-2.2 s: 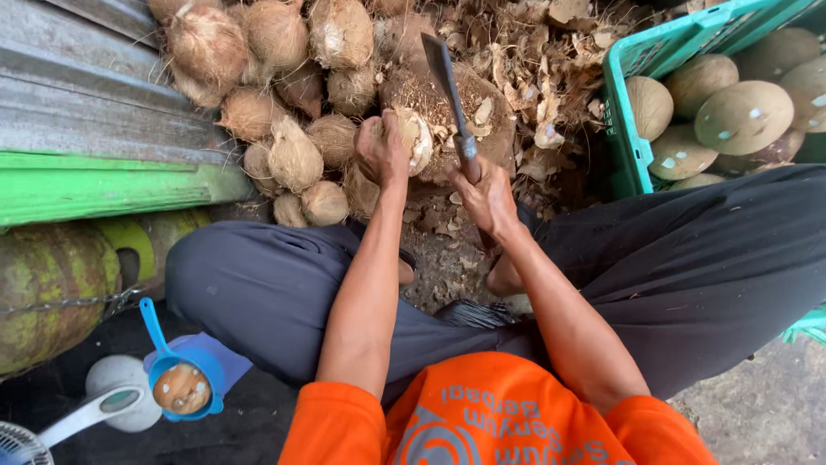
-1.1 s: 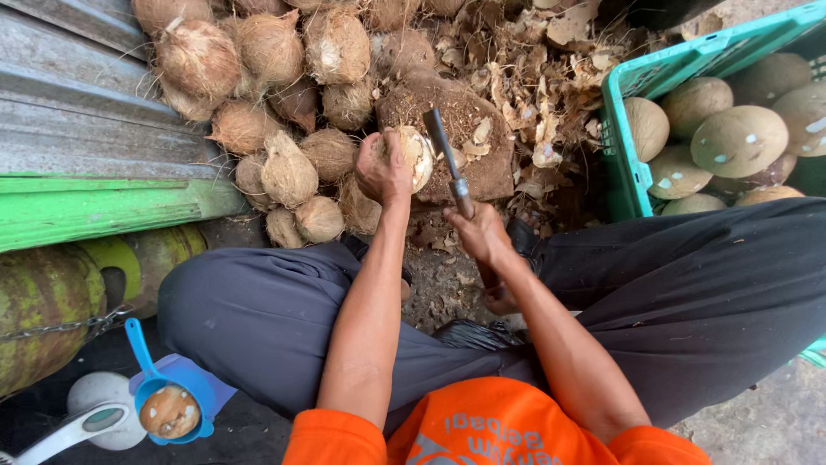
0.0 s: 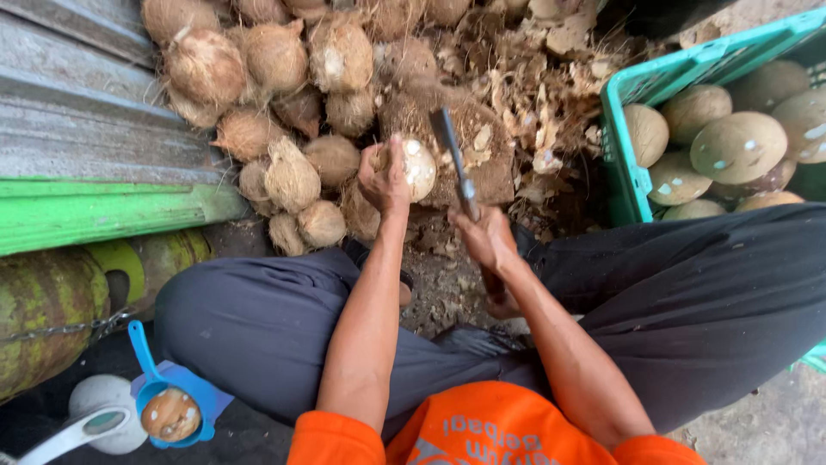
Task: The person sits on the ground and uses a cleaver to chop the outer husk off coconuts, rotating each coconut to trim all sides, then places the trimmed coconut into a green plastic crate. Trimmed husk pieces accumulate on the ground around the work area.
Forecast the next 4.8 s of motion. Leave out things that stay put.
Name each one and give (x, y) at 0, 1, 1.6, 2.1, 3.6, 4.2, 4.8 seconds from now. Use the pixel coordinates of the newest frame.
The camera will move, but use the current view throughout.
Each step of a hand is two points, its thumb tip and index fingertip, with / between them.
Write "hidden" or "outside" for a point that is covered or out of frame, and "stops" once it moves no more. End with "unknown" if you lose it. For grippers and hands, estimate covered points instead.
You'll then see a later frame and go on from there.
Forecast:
cleaver with wooden handle: (465, 185) (454, 195) (458, 177) (464, 182) (472, 172) (502, 145) (469, 183)
left hand: (393, 138)/(387, 148) (404, 147)/(388, 145) (393, 139)/(356, 148) (386, 133)/(356, 158) (399, 128)/(386, 133) (393, 123)/(406, 144) (398, 128)/(403, 137)
right hand: (454, 213)/(466, 232) (438, 224)/(449, 238) (442, 199)/(456, 217) (451, 210)/(458, 224) (459, 195)/(469, 198) (480, 188)/(491, 211) (462, 202)/(474, 215)

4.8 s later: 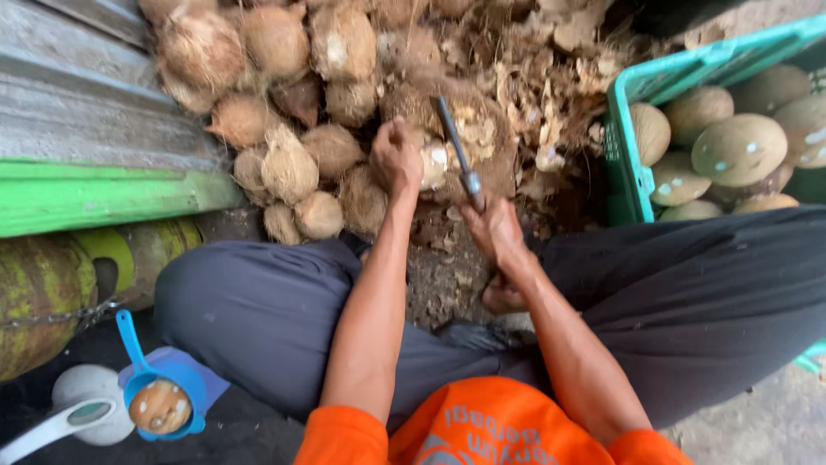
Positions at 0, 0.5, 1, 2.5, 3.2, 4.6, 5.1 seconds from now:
left hand: (398, 119)/(402, 128) (396, 126)/(398, 126) (398, 130)/(409, 134) (379, 125)/(385, 130) (382, 136)/(393, 144) (383, 137)/(390, 137) (383, 139)/(389, 136)
right hand: (461, 196)/(473, 209) (453, 200)/(468, 220) (466, 199)/(475, 216) (461, 198)/(463, 208) (457, 203)/(465, 218) (457, 194)/(468, 214) (446, 202)/(455, 216)

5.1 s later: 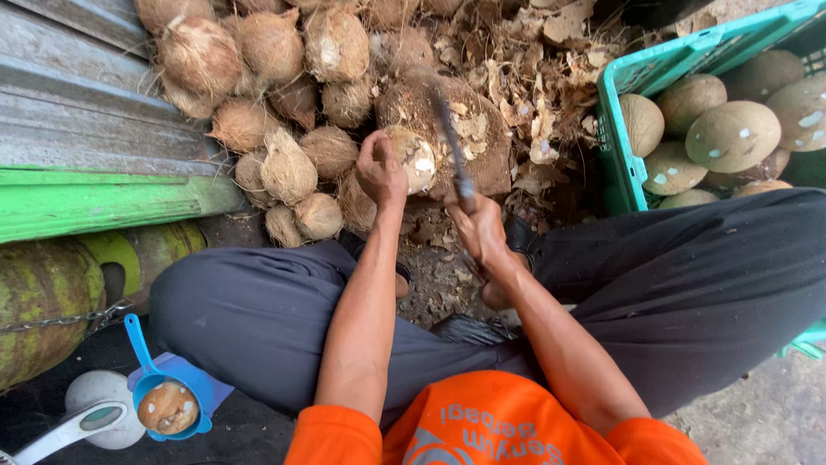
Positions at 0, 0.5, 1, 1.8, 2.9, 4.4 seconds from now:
left hand: (381, 140)/(387, 137) (374, 144)/(380, 141) (392, 137)/(381, 131) (384, 138)/(373, 137) (376, 114)/(388, 130) (377, 123)/(393, 133)

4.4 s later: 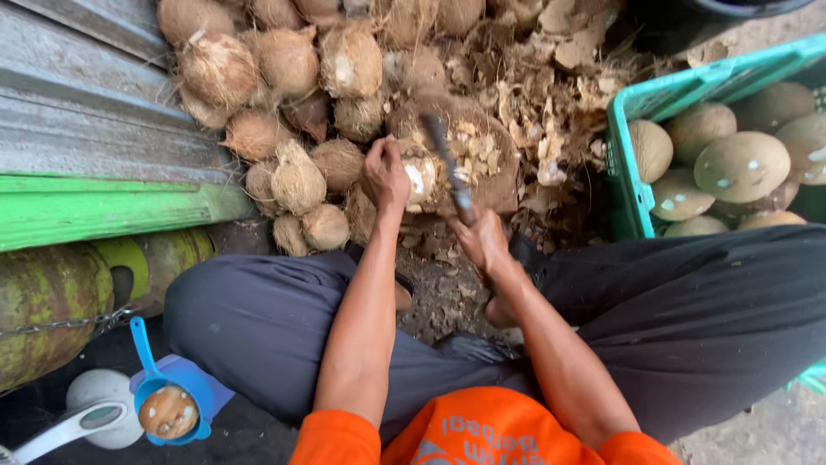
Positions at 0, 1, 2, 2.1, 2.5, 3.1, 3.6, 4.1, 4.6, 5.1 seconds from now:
cleaver with wooden handle: (460, 192) (473, 181) (451, 205) (453, 202) (471, 182) (453, 200) (479, 177) (470, 180) (468, 188) (466, 199)
partly trimmed pale coconut: (414, 176) (406, 172) (401, 175) (399, 172) (390, 169) (404, 171) stops
left hand: (387, 136)/(402, 147) (387, 141)/(393, 146) (378, 148)/(386, 152) (373, 146)/(386, 152) (391, 142)/(369, 140) (398, 144)/(388, 146) (393, 139)/(375, 154) stops
right hand: (448, 207)/(463, 229) (454, 215)/(453, 220) (448, 223)/(453, 232) (445, 226)/(454, 237) (457, 209)/(470, 226) (450, 217)/(460, 231) (466, 210)/(471, 221) (454, 208)/(462, 223) (460, 212)/(471, 227) (457, 225)/(466, 234)

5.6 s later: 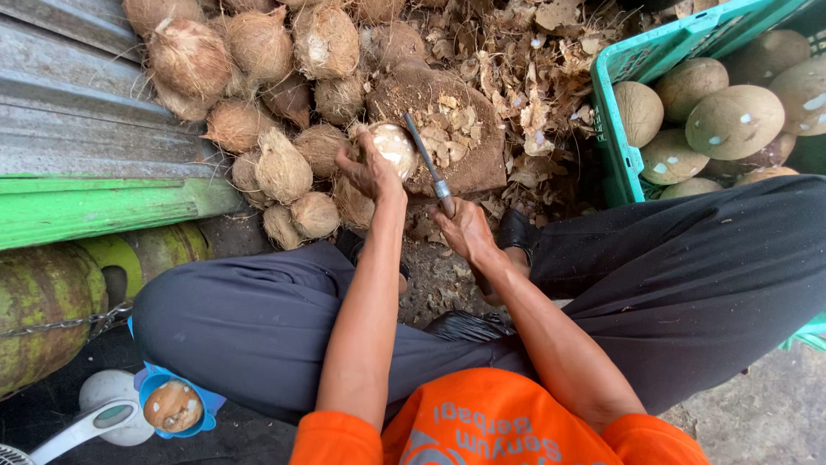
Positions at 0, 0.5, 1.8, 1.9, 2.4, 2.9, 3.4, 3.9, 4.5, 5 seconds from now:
cleaver with wooden handle: (440, 187) (456, 167) (448, 174) (456, 167) (455, 172) (448, 177) (457, 174) (468, 151) (467, 168) (468, 159)
partly trimmed pale coconut: (387, 152) (397, 158) (406, 152) (406, 151) (410, 151) (409, 158) (410, 151) (405, 153) (403, 157) (400, 159)
left hand: (358, 130)/(350, 143) (363, 127)/(368, 142) (379, 128)/(399, 142) (374, 129)/(391, 137) (380, 126)/(387, 128) (384, 129)/(395, 133) (388, 129)/(396, 134) (384, 135)/(387, 134) (387, 138)/(382, 134) (391, 130)/(382, 125)
right hand: (433, 207)/(453, 221) (442, 193)/(462, 213) (438, 198)/(453, 214) (442, 192)/(457, 210) (446, 191)/(453, 208) (446, 197)/(459, 214) (450, 202)/(462, 212) (452, 191)/(459, 201) (448, 197)/(460, 211) (456, 191)/(461, 204)

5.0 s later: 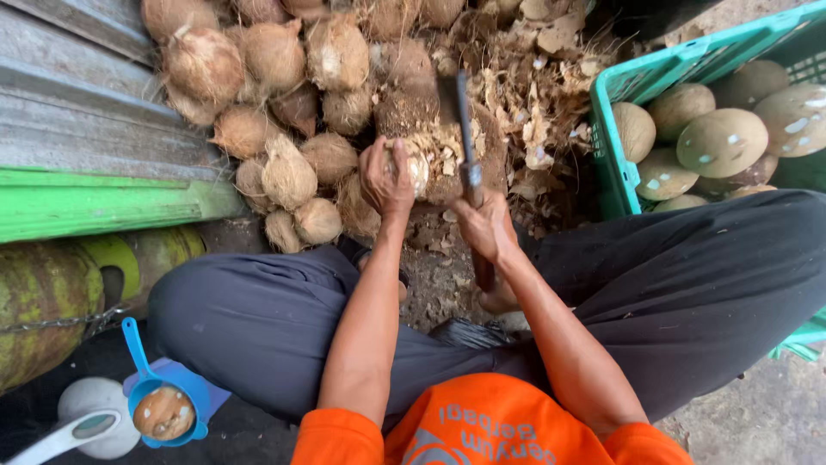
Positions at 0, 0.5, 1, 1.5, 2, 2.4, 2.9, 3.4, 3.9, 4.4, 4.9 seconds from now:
cleaver with wooden handle: (470, 171) (453, 184) (445, 196) (456, 181) (452, 193) (461, 180) (471, 167) (448, 193) (474, 167) (440, 194) (494, 146)
partly trimmed pale coconut: (401, 169) (400, 167) (397, 166) (401, 164) (398, 166) (401, 166) (399, 164) (393, 162) (393, 160) (366, 162) (401, 161)
left hand: (395, 141)/(384, 136) (395, 144)/(385, 137) (405, 145)/(376, 137) (386, 132)/(379, 144) (397, 138)/(382, 147) (398, 137)/(381, 145) (394, 135)/(375, 146) (385, 132)/(367, 139) (411, 142)/(364, 148) (353, 140)/(328, 155) (393, 131)/(389, 132)
right hand: (457, 202)/(462, 214) (444, 214)/(456, 229) (436, 222)/(450, 235) (446, 209)/(456, 222) (442, 219)/(454, 231) (445, 209)/(451, 222) (452, 199)/(460, 215) (439, 220)/(445, 229) (484, 195)/(485, 199) (432, 217)/(451, 233) (479, 170)/(482, 181)

